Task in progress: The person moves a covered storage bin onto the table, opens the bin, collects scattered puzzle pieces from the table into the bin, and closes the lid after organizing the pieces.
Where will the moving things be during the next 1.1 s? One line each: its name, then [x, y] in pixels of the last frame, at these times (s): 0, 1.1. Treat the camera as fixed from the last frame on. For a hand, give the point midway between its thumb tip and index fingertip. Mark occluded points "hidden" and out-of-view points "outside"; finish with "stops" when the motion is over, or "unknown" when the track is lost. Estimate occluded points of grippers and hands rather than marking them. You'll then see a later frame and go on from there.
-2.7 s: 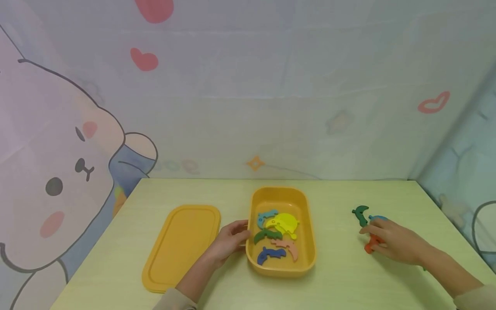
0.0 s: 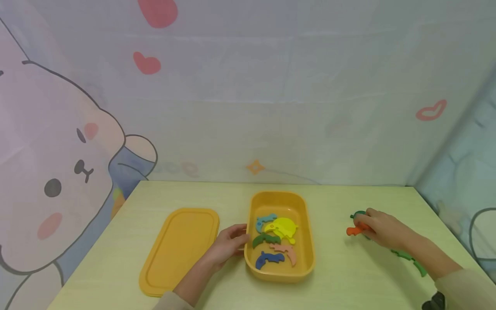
orange puzzle piece: [357, 230] [335, 215]
right hand: [351, 226] [329, 213]

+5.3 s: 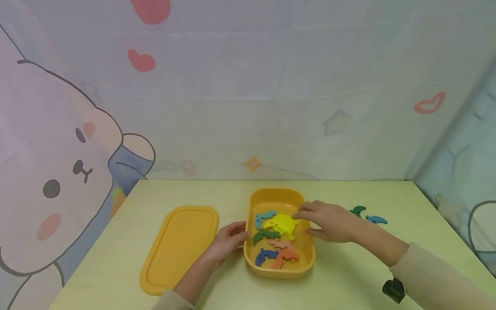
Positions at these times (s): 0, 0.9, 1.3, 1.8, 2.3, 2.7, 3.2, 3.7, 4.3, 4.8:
green puzzle piece: [411, 252] [411, 252] [411, 252] [411, 252] [411, 252] [411, 252] [406, 249] [405, 249] [403, 249] [395, 240]
right hand: [295, 221] [333, 212] [347, 213] [365, 220] [376, 231] [384, 239] [387, 244] [389, 243] [387, 243] [381, 235]

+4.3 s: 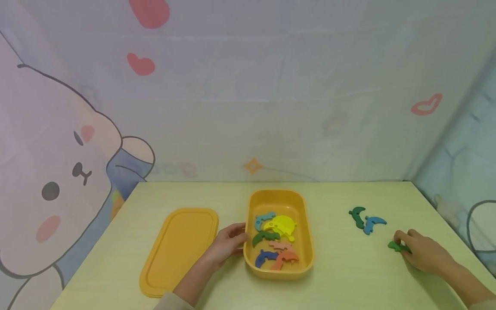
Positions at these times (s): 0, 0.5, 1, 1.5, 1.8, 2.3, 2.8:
green puzzle piece: [401, 248] [393, 239] [377, 224] [352, 216] [338, 211] [314, 205] [300, 202]
right hand: [387, 243] [380, 236] [367, 220] [344, 214] [330, 209] [308, 204] [294, 200]

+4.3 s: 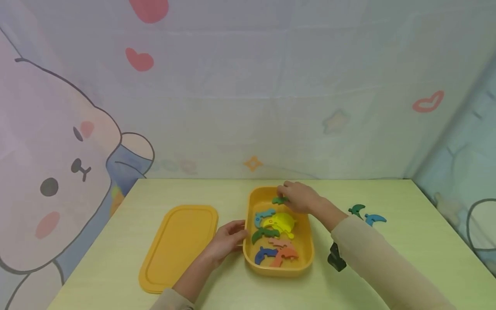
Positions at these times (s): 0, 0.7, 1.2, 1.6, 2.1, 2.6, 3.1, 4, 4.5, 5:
right hand: [278, 198] [296, 193] [323, 195] [338, 201] [348, 206] [353, 213] [356, 220] [361, 221] stops

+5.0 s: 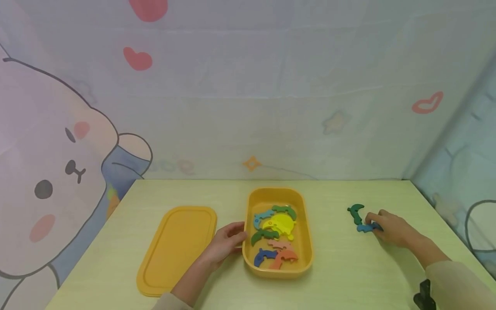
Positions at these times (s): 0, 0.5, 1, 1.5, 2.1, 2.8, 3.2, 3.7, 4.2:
blue puzzle piece: [368, 227] [367, 223] [358, 219] [350, 214] [335, 208] [315, 213] [302, 218] [285, 229] [274, 235]
right hand: [361, 224] [361, 219] [352, 216] [343, 212] [330, 206] [311, 211] [298, 215] [283, 224] [273, 229]

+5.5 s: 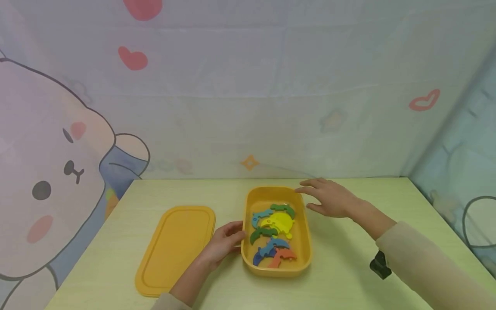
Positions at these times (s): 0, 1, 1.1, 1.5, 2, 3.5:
right hand: [297, 197] [323, 194] [326, 195] [337, 198] [344, 205] [344, 215]

